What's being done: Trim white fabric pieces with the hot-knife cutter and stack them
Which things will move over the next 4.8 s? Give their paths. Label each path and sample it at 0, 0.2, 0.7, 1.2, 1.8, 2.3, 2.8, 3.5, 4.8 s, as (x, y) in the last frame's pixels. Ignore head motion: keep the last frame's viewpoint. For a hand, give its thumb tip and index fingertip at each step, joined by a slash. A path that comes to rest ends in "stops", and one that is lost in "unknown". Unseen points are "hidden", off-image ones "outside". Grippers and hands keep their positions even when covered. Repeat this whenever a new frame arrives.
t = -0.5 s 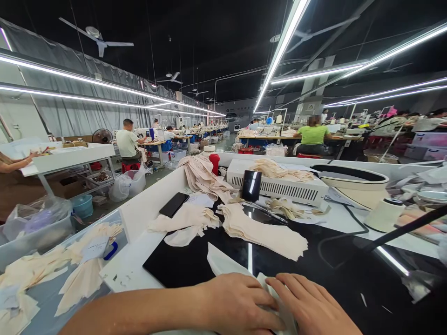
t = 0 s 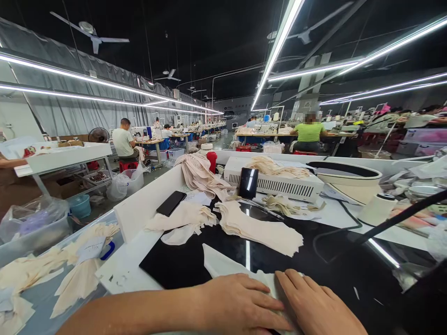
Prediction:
white fabric piece: (234, 268) (263, 294) (245, 286) (253, 284) (236, 273) (235, 272) (233, 272) (232, 278) (237, 282)
black hot-knife cutter: outside outside outside outside outside (419, 299) (394, 288) (410, 310) (399, 305)
left hand: outside/(287, 325) (265, 325)/(268, 297) (221, 283)/(224, 274) (255, 307)/(262, 313) outside (276, 331)/outside (283, 332)/outside outside outside

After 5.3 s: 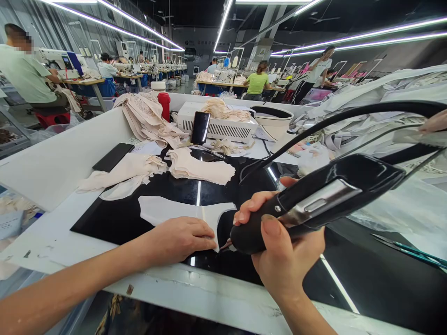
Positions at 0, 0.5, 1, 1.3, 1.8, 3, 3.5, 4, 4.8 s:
white fabric piece: (184, 210) (185, 211) (184, 210) (184, 210) (184, 210) (162, 224) (161, 224) stops
black hot-knife cutter: (311, 200) (307, 201) (310, 197) (304, 197) (303, 196) (318, 179) (317, 178) (327, 175) (322, 184)
left hand: (207, 242)/(217, 250) (206, 242)/(217, 250) (205, 242)/(217, 249) (205, 241)/(217, 250) (205, 242)/(218, 248) (226, 234)/(232, 236) (222, 232)/(230, 233) stops
right hand: (261, 209)/(283, 180) (261, 207)/(282, 180) (264, 204)/(284, 178) (258, 200)/(274, 183) (255, 199)/(272, 182) (275, 179)/(291, 182) (271, 182)/(291, 183) (278, 179)/(296, 181) (275, 186)/(293, 188)

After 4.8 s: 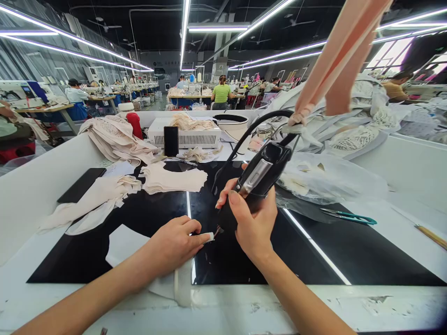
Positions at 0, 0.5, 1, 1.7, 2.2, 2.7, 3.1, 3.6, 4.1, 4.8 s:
white fabric piece: (136, 245) (134, 244) (137, 244) (147, 247) (148, 246) (145, 246) stops
black hot-knife cutter: (257, 179) (259, 180) (259, 184) (258, 185) (262, 177) (256, 182) (252, 176) (235, 176) (245, 178) (239, 183)
left hand: (201, 240)/(209, 238) (196, 241)/(199, 243) (189, 239)/(193, 242) (199, 248)/(208, 253) (193, 248)/(205, 251) (198, 250)/(203, 248) (197, 249)/(200, 249) stops
right hand: (225, 187)/(240, 186) (223, 191)/(239, 188) (225, 191)/(241, 185) (225, 192)/(242, 182) (231, 183)/(244, 182) (223, 187)/(238, 183) (223, 182)/(237, 175) (208, 182)/(223, 171) (219, 182)/(234, 171) (210, 190)/(224, 178)

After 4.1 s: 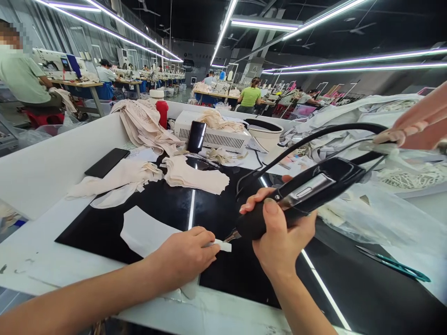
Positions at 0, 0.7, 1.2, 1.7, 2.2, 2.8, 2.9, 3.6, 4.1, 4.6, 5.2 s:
white fabric piece: (157, 234) (156, 233) (155, 233) (159, 232) (165, 229) (171, 228) (172, 227) (174, 232) stops
black hot-knife cutter: (297, 195) (289, 199) (302, 202) (315, 211) (328, 223) (326, 227) (326, 227) (323, 210) (286, 198) (277, 195) (267, 189)
left hand: (211, 252)/(213, 253) (211, 251)/(211, 253) (211, 250)/(211, 255) (186, 250)/(198, 260) (181, 251)/(199, 256) (185, 246)/(199, 250) (193, 249)/(200, 251) (217, 300)/(216, 254) (218, 302)/(218, 255) (210, 306)/(216, 259) (209, 308)/(216, 260)
right hand: (262, 193)/(279, 184) (251, 199)/(268, 189) (264, 198)/(280, 186) (270, 208)/(291, 192) (276, 217)/(302, 204) (269, 221)/(291, 219) (268, 222)/(291, 220) (276, 207)/(289, 203) (247, 197)/(265, 197) (240, 195)/(256, 194) (235, 190)/(252, 191)

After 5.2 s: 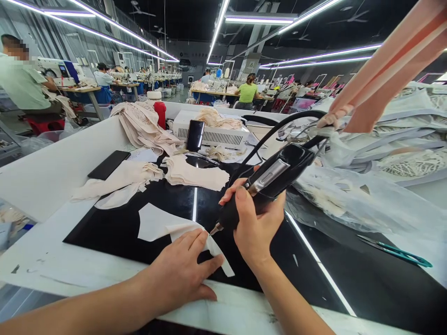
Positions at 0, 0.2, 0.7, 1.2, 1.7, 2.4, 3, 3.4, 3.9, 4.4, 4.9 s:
white fabric piece: (178, 227) (179, 227) (180, 226) (179, 225) (195, 231) (197, 229) (194, 228) (195, 227) (195, 226) stops
black hot-knife cutter: (264, 182) (268, 186) (271, 183) (262, 182) (290, 183) (319, 213) (315, 214) (316, 214) (315, 213) (299, 199) (295, 193)
left hand: (214, 301)/(219, 255) (213, 288)/(214, 247) (211, 293)/(210, 249) (211, 293)/(211, 249) (165, 239)/(185, 243) (180, 255)/(191, 267) (206, 262)/(213, 265) (209, 262)/(210, 262) (202, 261)/(211, 262) (202, 262)/(213, 260) (203, 262)/(214, 260)
right hand: (233, 185)/(249, 185) (232, 188)/(251, 186) (236, 184)/(252, 183) (229, 185)/(246, 184) (249, 182)/(265, 180) (269, 213)/(288, 193) (266, 218)/(282, 197) (265, 218)/(283, 196) (265, 215)/(284, 194) (256, 199)/(278, 186) (251, 192)/(271, 187)

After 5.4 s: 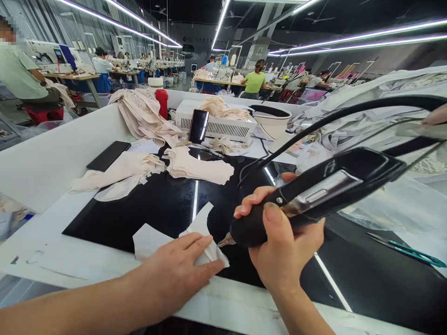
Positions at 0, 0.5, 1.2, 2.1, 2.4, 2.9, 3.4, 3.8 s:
white fabric piece: (192, 231) (204, 240) (204, 241) (192, 257) stops
black hot-knife cutter: (313, 195) (316, 200) (297, 186) (299, 192) (296, 193) (294, 193) (280, 183) (277, 177)
left hand: (207, 266)/(220, 258) (206, 267)/(213, 252) (207, 271)/(212, 251) (185, 220)/(205, 228) (186, 224)/(204, 228) (189, 233)/(206, 241) (192, 235)/(207, 241) (192, 234)/(208, 242)
right hand: (261, 193)/(281, 181) (264, 201)/(287, 180) (252, 186)/(269, 178) (252, 195)/(269, 188) (250, 194)/(270, 184) (248, 194)/(268, 187) (241, 184)/(260, 183) (238, 178)/(257, 178)

